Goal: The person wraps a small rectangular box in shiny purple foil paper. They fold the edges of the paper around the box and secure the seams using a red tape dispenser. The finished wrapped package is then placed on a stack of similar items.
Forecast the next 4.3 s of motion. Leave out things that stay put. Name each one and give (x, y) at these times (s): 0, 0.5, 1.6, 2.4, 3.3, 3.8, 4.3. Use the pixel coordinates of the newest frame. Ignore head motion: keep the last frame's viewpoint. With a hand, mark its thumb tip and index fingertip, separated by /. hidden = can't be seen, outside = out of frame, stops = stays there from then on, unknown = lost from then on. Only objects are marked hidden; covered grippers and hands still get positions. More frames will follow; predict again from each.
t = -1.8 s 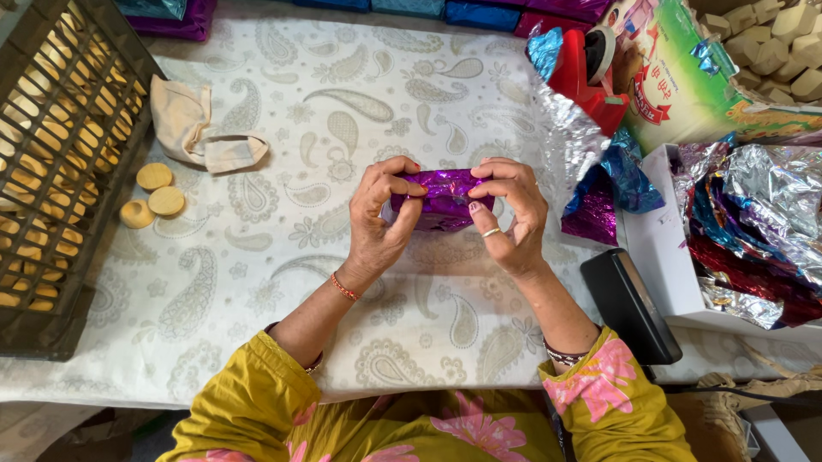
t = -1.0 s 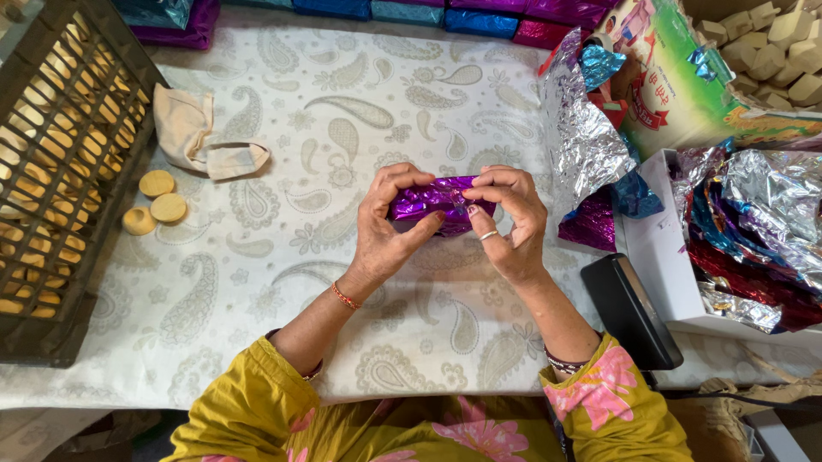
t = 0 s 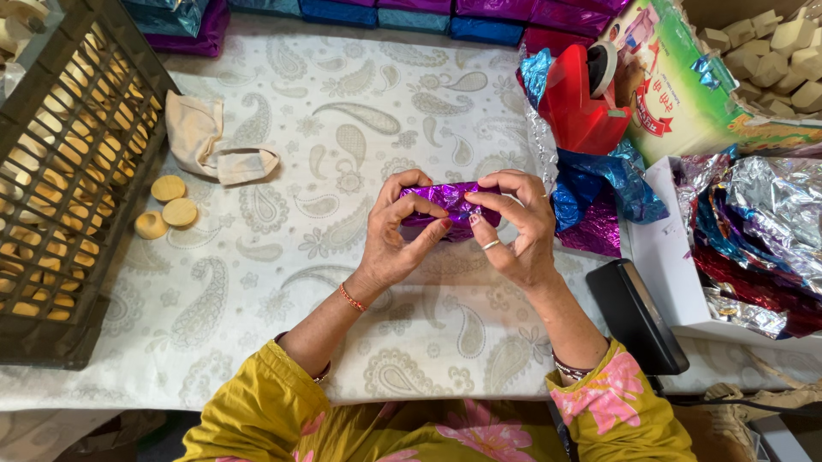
left hand: (449, 226)/(442, 214) (451, 224)/(419, 172) (428, 219)/(432, 209) (442, 222)/(437, 198) (440, 225)/(417, 185) (427, 214)/(390, 153) (423, 211)/(399, 158)
right hand: (474, 223)/(470, 199) (474, 205)/(478, 204) (468, 230)/(471, 215) (466, 218)/(479, 206) (475, 223)/(499, 183) (476, 209)/(508, 158) (476, 207)/(497, 163)

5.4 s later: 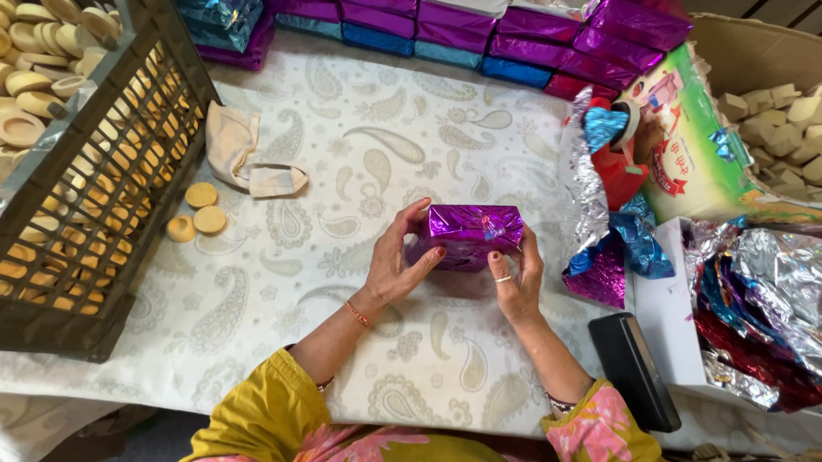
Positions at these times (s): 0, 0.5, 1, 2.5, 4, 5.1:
left hand: (443, 250)/(427, 199) (444, 250)/(426, 198) (442, 249)/(420, 194) (428, 254)/(434, 235) (440, 251)/(444, 236) (445, 254)/(446, 237)
right hand: (493, 252)/(508, 220) (492, 250)/(505, 219) (493, 251)/(512, 214) (483, 257)/(501, 222) (507, 227)/(509, 219) (631, 157)/(634, 166)

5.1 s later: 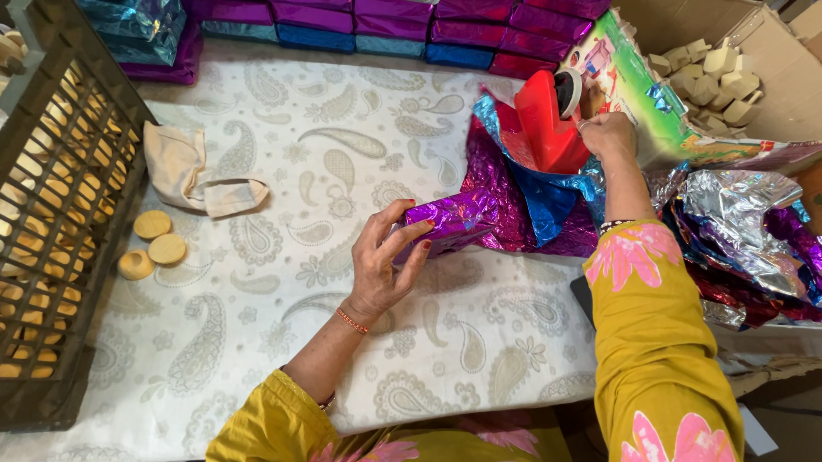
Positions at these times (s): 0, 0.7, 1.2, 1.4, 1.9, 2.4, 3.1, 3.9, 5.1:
left hand: (427, 240)/(427, 222) (428, 240)/(427, 223) (427, 239)/(426, 222) (428, 239)/(426, 221) (425, 239)/(425, 223) (426, 241)/(425, 221) (425, 240)/(426, 222) (432, 241)/(431, 221) (442, 253)/(436, 232)
right hand: (579, 124)/(583, 132) (584, 123)/(585, 123) (590, 126)/(591, 119) (589, 132)/(592, 124) (590, 139)/(594, 132) (584, 133)/(583, 143) (589, 137)/(586, 141) (586, 143)/(585, 147) (457, 241)/(464, 245)

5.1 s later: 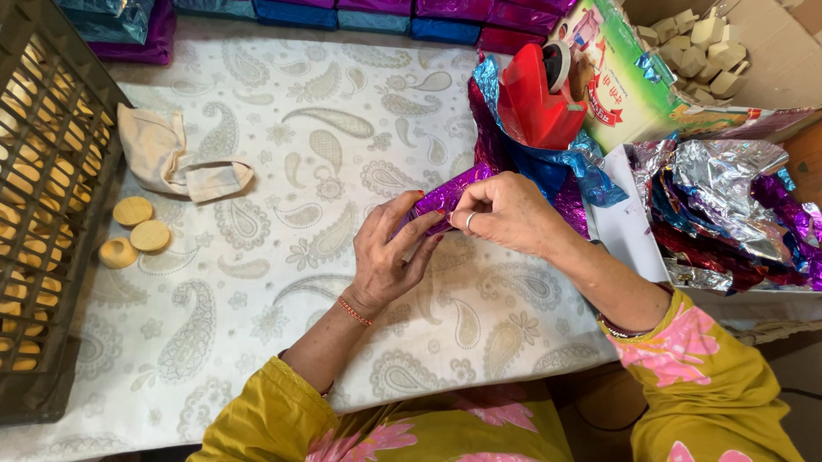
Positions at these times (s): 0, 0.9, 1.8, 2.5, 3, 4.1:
purple foil-wrapped box: (450, 200) (451, 200) (452, 190) (423, 183) (435, 171) (385, 150)
left hand: (441, 231)/(436, 210) (436, 228)/(432, 205) (431, 225)/(412, 182) (431, 234)/(456, 212) (388, 194)/(351, 168) (354, 180)/(338, 177)
right hand: (456, 219)/(462, 224) (496, 182)/(502, 199) (488, 182)/(476, 179) (466, 196)/(449, 191) (474, 192)/(457, 182) (468, 190)/(451, 176)

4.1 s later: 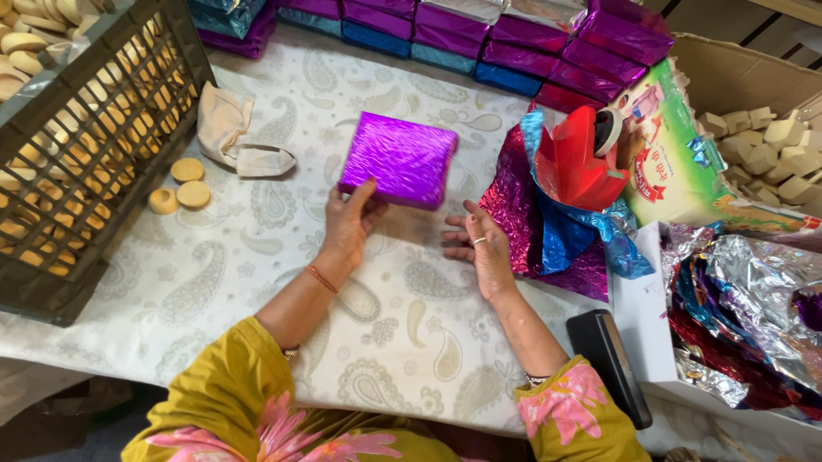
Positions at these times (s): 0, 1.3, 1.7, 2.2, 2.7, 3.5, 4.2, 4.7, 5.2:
purple foil-wrapped box: (399, 159) (351, 17) (301, 44) (304, 40) (306, 38) (315, 48) stops
left hand: (371, 182)/(361, 179) (334, 25)/(319, 36) (290, 47)/(263, 52) (326, 75)/(295, 44) (339, 74)/(286, 44) (369, 139)/(343, 112) (389, 198)/(374, 163) (394, 201)/(388, 171) (392, 200)/(388, 174)
right hand: (473, 216)/(466, 202) (451, 227)/(448, 212) (452, 225)/(451, 210) (452, 225)/(451, 211) (454, 224)/(450, 211) (451, 228)/(445, 222) (448, 236)/(441, 230) (453, 234)/(447, 227) (449, 325)/(450, 307)

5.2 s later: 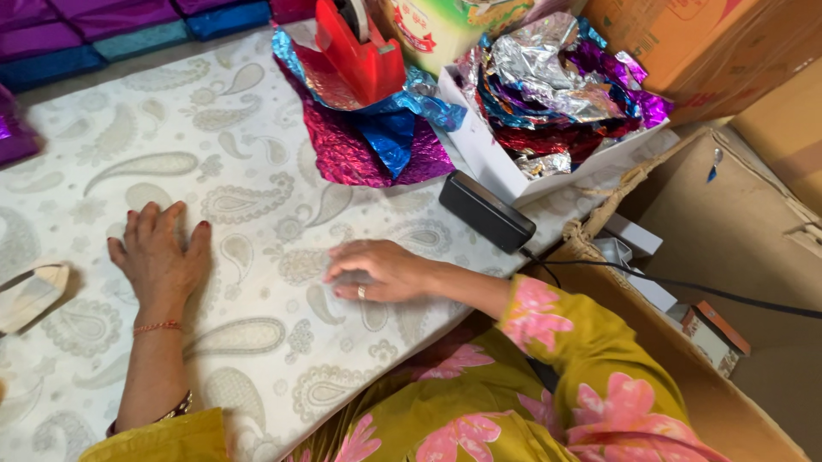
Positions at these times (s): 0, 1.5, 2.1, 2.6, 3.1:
right hand: (339, 297)/(330, 281) (674, 289)/(653, 285) (454, 346)/(432, 328) (262, 263)/(266, 271) (311, 295)/(302, 277)

